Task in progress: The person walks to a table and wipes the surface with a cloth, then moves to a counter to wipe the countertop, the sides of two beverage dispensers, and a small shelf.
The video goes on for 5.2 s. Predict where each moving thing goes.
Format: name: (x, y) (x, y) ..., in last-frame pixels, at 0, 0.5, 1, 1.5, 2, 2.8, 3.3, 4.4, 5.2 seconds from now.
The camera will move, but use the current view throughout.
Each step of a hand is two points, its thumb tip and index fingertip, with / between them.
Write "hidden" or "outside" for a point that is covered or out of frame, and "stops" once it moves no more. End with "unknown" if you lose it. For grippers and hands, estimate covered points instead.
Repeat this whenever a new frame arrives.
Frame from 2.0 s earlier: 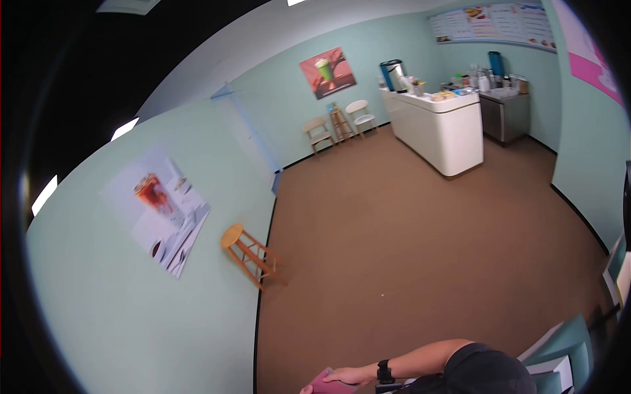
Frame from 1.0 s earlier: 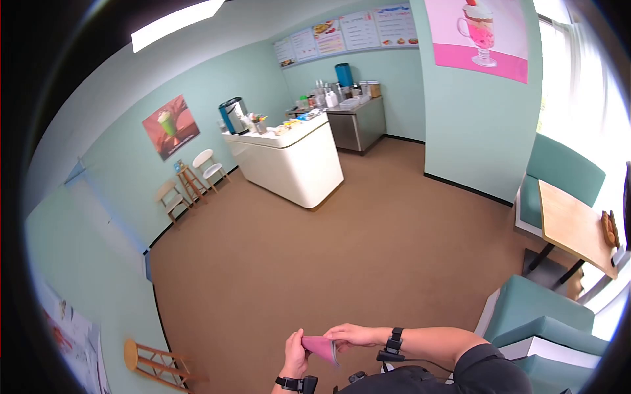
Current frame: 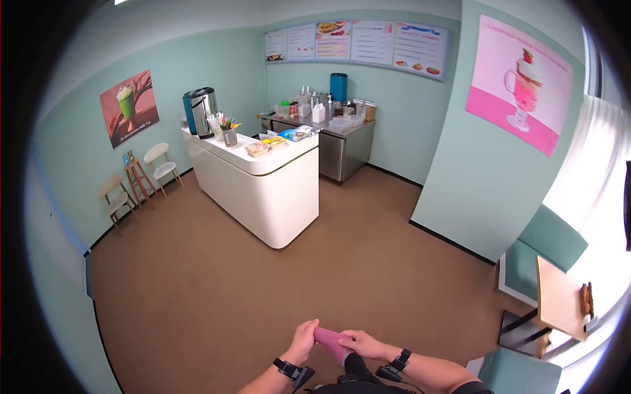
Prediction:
pink cleaning cloth: (331, 342) (336, 248) (344, 192) (356, 161) (364, 139) (353, 120) (328, 113) (277, 114) (249, 115)
left hand: (316, 319)/(319, 329) (323, 232)/(324, 239) (336, 182)/(336, 186) (355, 153)/(355, 156) (359, 132)/(360, 135) (353, 116)/(352, 118) (323, 110)/(324, 111) (271, 115)/(272, 116) (237, 138)/(238, 138)
right hand: (338, 340)/(334, 342) (343, 245)/(339, 250) (349, 190)/(346, 194) (361, 159)/(357, 162) (367, 138)/(365, 140) (355, 118)/(353, 119) (329, 111)/(328, 112) (277, 109)/(276, 111) (248, 114)/(247, 116)

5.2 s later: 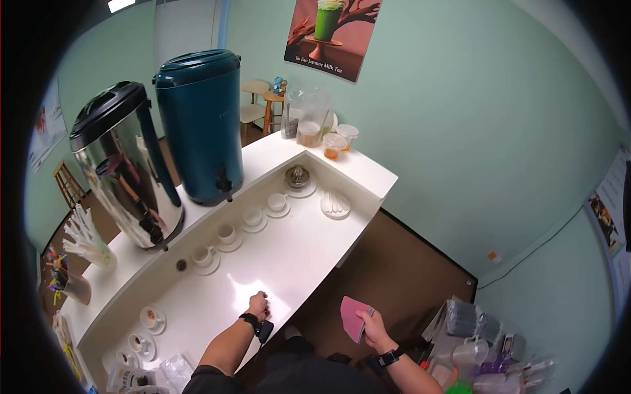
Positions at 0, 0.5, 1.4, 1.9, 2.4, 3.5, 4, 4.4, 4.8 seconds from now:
pink cleaning cloth: (353, 316) (323, 241) (286, 222) (293, 214) (294, 211) (362, 221) (287, 245) (248, 290) (268, 284)
left hand: (264, 293)/(267, 296) (259, 279)/(261, 281) (258, 277)/(261, 280) (258, 278)/(261, 281) (258, 277)/(261, 279) (259, 277)/(262, 279) (247, 315)/(250, 316) (250, 365)/(252, 363) (272, 379)/(273, 377)
right hand: (358, 310)/(354, 306) (323, 249)/(326, 246) (290, 227)/(285, 220) (294, 220)/(291, 216) (295, 217)/(292, 213) (361, 226)/(357, 216) (291, 251)/(281, 239) (256, 293)/(241, 285) (278, 286)/(261, 282)

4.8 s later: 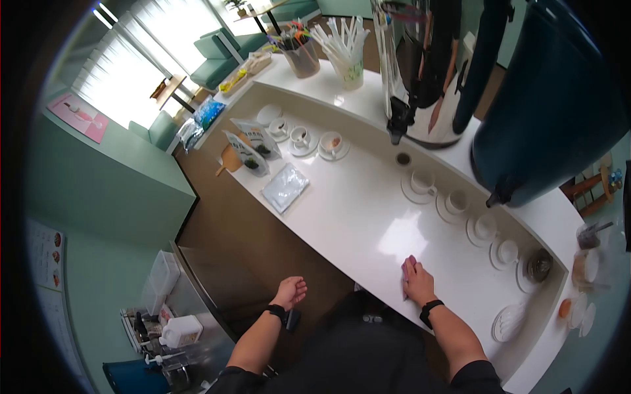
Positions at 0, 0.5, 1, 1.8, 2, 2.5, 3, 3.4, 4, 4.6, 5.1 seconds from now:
pink cleaning cloth: (408, 268) (430, 296) (382, 256) (315, 176) (311, 182) (318, 243) (299, 220) (364, 261) (396, 282) (354, 244) (299, 97)
left hand: (299, 277)/(301, 278) (295, 296)/(297, 296) (254, 289)/(257, 290) (241, 291)/(245, 291) (242, 291)/(246, 292) (240, 300)/(244, 300) (245, 314)/(248, 314) (253, 314)/(254, 314) (249, 289)/(252, 289) (250, 296)/(252, 296) (231, 290)/(231, 293)
right hand: (406, 280)/(409, 260) (430, 303)/(429, 286) (383, 260)/(382, 242) (315, 178)/(317, 172) (313, 187)/(311, 180) (320, 249)/(314, 244) (303, 227)/(296, 217) (366, 269)/(359, 256) (395, 287)/(401, 278) (355, 242)/(362, 239) (305, 103)/(302, 94)

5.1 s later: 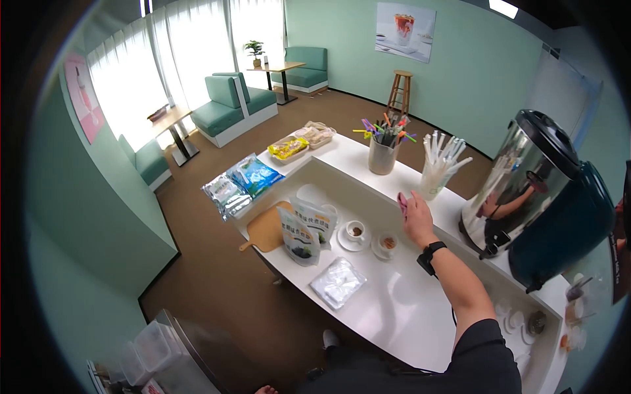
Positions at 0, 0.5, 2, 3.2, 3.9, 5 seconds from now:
pink cleaning cloth: (402, 204) (353, 177) (499, 384) outside (560, 376) (557, 351)
left hand: (267, 385)/(269, 389) (244, 355)/(248, 358) (345, 338)/(341, 342) (412, 340)/(411, 344) (424, 355)/(413, 343) (425, 360)/(415, 346)
right hand: (407, 211)/(408, 203) (353, 181)/(355, 178) (499, 384)/(499, 388) outside (560, 375)/(559, 377) (565, 343)/(561, 347)

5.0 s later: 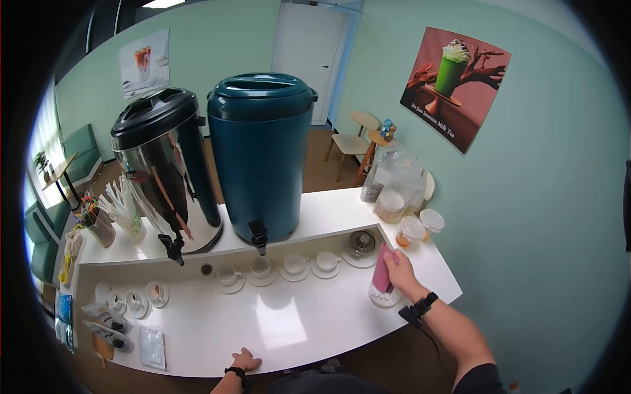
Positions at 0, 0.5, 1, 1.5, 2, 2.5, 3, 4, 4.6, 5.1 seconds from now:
pink cleaning cloth: (383, 268) (315, 219) (315, 193) (333, 207) (307, 185) (290, 232) (278, 204) (278, 313) (168, 303) (156, 231)
left hand: (261, 362)/(245, 355) (260, 358)/(249, 357) (262, 352)/(243, 354) (263, 353)/(243, 354) (261, 353)/(245, 354) (259, 351)/(245, 353) (261, 352)/(248, 353) (297, 324)/(274, 304) (177, 312)/(163, 295) (160, 248)/(151, 230)
right hand: (386, 255)/(387, 259) (315, 221)/(318, 217) (309, 196)/(311, 193) (330, 211)/(333, 208) (308, 180)/(310, 182) (293, 225)/(294, 227) (278, 207)/(280, 201) (281, 308)/(281, 312) (256, 328)/(254, 324) (287, 339)/(287, 335)

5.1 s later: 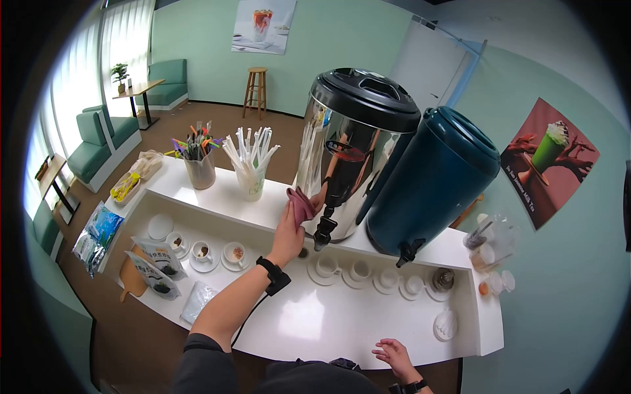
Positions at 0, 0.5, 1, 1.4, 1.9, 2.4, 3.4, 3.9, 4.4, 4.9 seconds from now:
pink cleaning cloth: (301, 206) (299, 193) (299, 190) (295, 203) (292, 219) (294, 201) (297, 214) (309, 232) (307, 234) (301, 177)
left hand: (298, 224)/(294, 202) (296, 214)/(295, 193) (293, 210)/(290, 186) (294, 216)/(292, 214) (293, 220)/(290, 214) (290, 195)/(293, 208) (299, 216)/(298, 217) (314, 244)/(318, 242) (312, 239)/(313, 241) (305, 178)/(302, 174)
right hand: (384, 345)/(381, 341) (409, 253)/(407, 230) (360, 67)/(369, 65) (357, 74)/(365, 70) (360, 74)/(357, 72) (369, 80)/(355, 71) (363, 76)/(356, 72) (367, 78)/(357, 71) (363, 73)/(358, 70) (367, 78)/(358, 71)

